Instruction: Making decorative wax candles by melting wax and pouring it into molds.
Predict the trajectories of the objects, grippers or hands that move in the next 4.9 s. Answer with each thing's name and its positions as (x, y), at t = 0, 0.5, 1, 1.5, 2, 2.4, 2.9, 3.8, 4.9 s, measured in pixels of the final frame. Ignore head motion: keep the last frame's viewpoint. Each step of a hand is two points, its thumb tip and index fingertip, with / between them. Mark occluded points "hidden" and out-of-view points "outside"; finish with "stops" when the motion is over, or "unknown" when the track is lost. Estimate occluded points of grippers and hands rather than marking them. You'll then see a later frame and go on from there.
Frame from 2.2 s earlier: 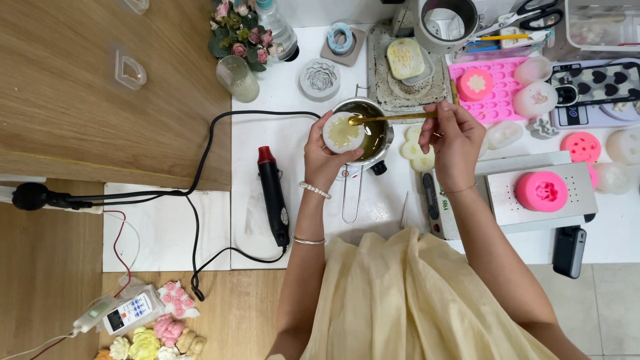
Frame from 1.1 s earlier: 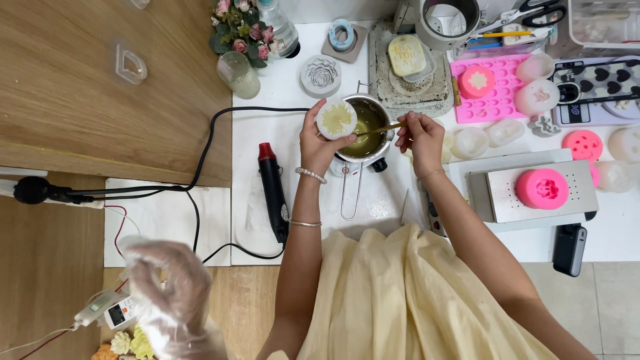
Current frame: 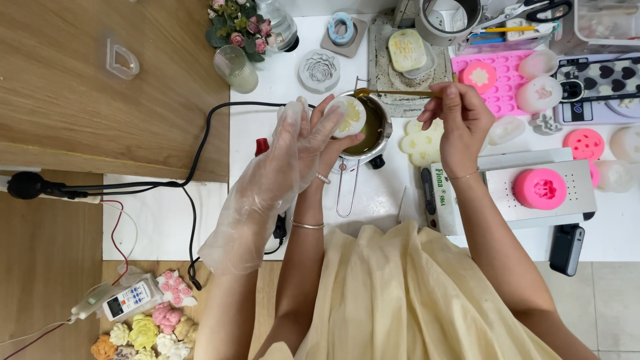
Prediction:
round translucent white silicone flower mold: (347, 116) (344, 119) (324, 119) (338, 118) (338, 118) (343, 114) (335, 128) (299, 108) (346, 136)
long gold spoon: (398, 93) (399, 117) (382, 130) (386, 105) (398, 112) (382, 129) (375, 130) (375, 130) (384, 135)
left hand: (362, 139)/(333, 100) (360, 140)/(333, 99) (343, 139)/(313, 99) (355, 140)/(328, 98) (355, 139)/(327, 96) (362, 138)/(331, 92) (355, 153)/(323, 105) (319, 127)/(288, 86) (364, 163)/(335, 113)
right hand: (452, 88)/(434, 90) (436, 109)/(422, 113) (419, 116)/(407, 124) (438, 89)/(420, 95) (443, 105)/(427, 110) (405, 120)/(395, 125) (404, 55)/(403, 48) (329, 85)/(329, 83) (401, 139)/(396, 130)

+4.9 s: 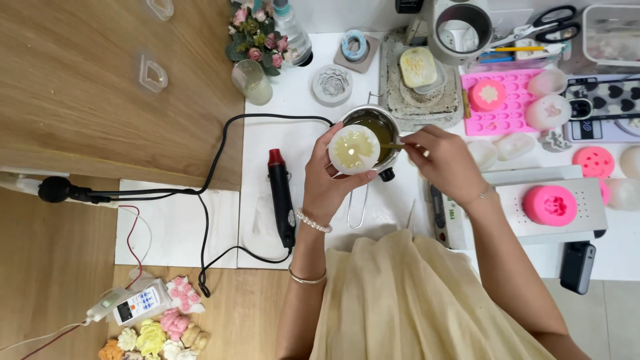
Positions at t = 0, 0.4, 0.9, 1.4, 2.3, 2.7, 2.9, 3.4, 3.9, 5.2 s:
round translucent white silicone flower mold: (354, 149) (420, 155) (526, 163) (553, 165) (490, 158) (461, 139) (459, 135) (455, 134) (454, 134) (462, 132)
long gold spoon: (391, 146) (375, 137) stops
black handheld fan: (579, 260) (579, 260) (569, 223) (596, 231) (634, 151) (555, 128) (542, 124) (548, 116) (563, 119) (585, 116)
left hand: (372, 175)/(343, 126) (438, 187)/(414, 127) (546, 197)/(516, 136) (572, 197)/(543, 137) (510, 192)/(481, 127) (484, 171)/(452, 109) (481, 165)/(450, 105) (478, 162)/(445, 103) (476, 163)/(443, 103) (482, 164)/(451, 103)
right hand: (408, 150)/(404, 142) (610, 213)/(611, 209) (549, 231)/(575, 227) (583, 235)/(583, 229) (602, 160)/(628, 128) (550, 147)/(570, 104) (540, 142)/(562, 97) (539, 131)/(567, 83) (548, 127)/(590, 83) (567, 131)/(612, 90)

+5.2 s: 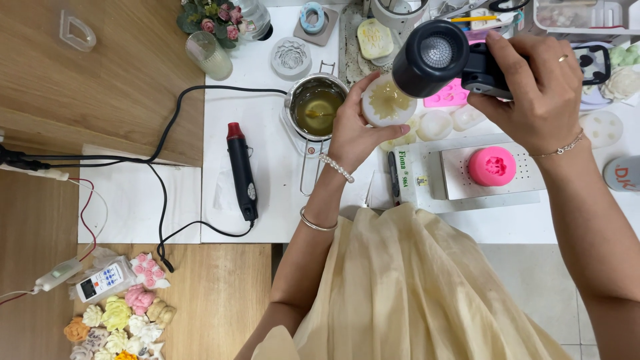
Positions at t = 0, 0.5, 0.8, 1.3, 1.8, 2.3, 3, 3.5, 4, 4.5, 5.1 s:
round translucent white silicone flower mold: (389, 100) (398, 99) stops
black handheld fan: (458, 63) (470, 61) (476, 61) (483, 57) (482, 54) (473, 56) (460, 59) (455, 58) (449, 59) (452, 62) (455, 59)
left hand: (407, 130)/(379, 73) (415, 130)/(387, 71) (417, 128)/(390, 69) (420, 126)/(390, 66) (420, 126)/(390, 65) (419, 126)/(389, 65) stops
right hand: (475, 93)/(495, 44) (491, 90)/(512, 47) (504, 89)/(518, 51) (509, 87)/(525, 48) (510, 85)/(525, 44) (494, 88)/(517, 44) (481, 90)/(507, 49) (481, 88)/(500, 46) stops

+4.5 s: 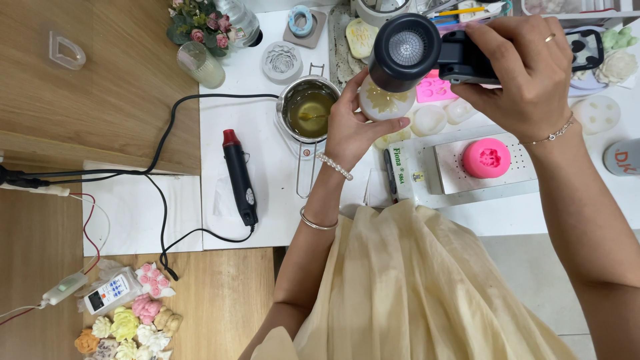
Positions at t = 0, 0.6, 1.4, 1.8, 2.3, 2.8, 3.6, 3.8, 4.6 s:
black handheld fan: (436, 55) (439, 52) (428, 51) (425, 52) (430, 48) (449, 46) (446, 45) (441, 45) (441, 54)
right hand: (465, 81)/(480, 37) (465, 78)/(482, 35) (454, 74)/(471, 27) (452, 74)/(469, 30) (458, 72)/(475, 26) (474, 76)/(495, 31) (483, 78)/(493, 32) (477, 76)/(488, 31) (470, 79)/(485, 39)

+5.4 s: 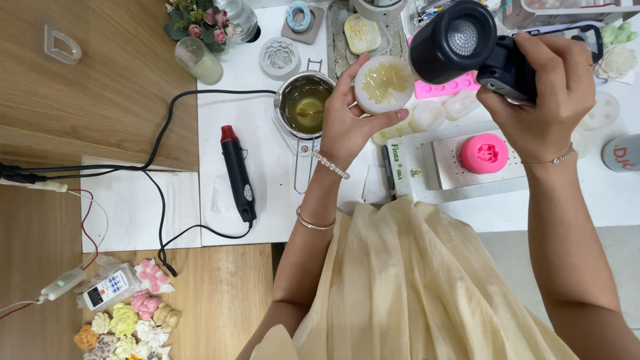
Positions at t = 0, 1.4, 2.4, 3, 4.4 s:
black handheld fan: (478, 53) (421, 34) (481, 53) (479, 62) (471, 77)
left hand: (403, 115)/(368, 56) (406, 121)/(380, 68) (409, 119)/(375, 54) stops
right hand: (500, 87)/(522, 52) (461, 59)/(477, 19) (510, 83)/(534, 47) (504, 98)/(524, 62) (488, 106)/(513, 71)

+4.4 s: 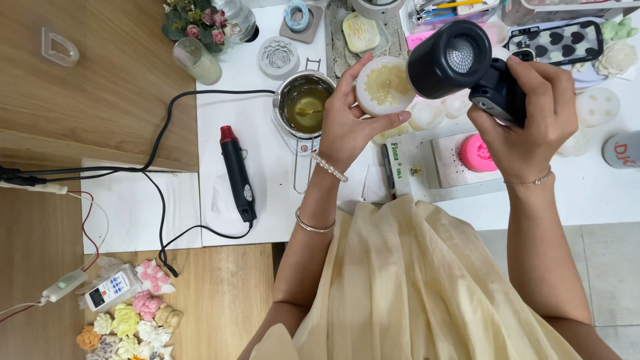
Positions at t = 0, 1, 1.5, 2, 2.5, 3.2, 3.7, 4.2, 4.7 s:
round translucent white silicone flower mold: (385, 86) (390, 87) (389, 86) (389, 86) (388, 86) (386, 87) (386, 88) (392, 91) (393, 97)
black handheld fan: (470, 73) (472, 68) (472, 65) (471, 34) (457, 22) (461, 28) (469, 31) (463, 45) (483, 77)
left hand: (406, 117)/(371, 55) (411, 119)/(375, 54) (409, 119)/(374, 56) (409, 119)/(373, 54) (407, 119)/(374, 54) (406, 119)/(371, 58) (406, 118)/(373, 58) (411, 123)/(377, 60) (413, 128)/(378, 68)
right hand: (487, 103)/(512, 67) (486, 98)/(515, 63) (491, 97)/(515, 60) (503, 68)/(525, 26) (508, 46)/(525, 16) (514, 48)/(526, 20) (512, 61)/(533, 28) (499, 76)/(515, 38) (502, 114)/(523, 83)

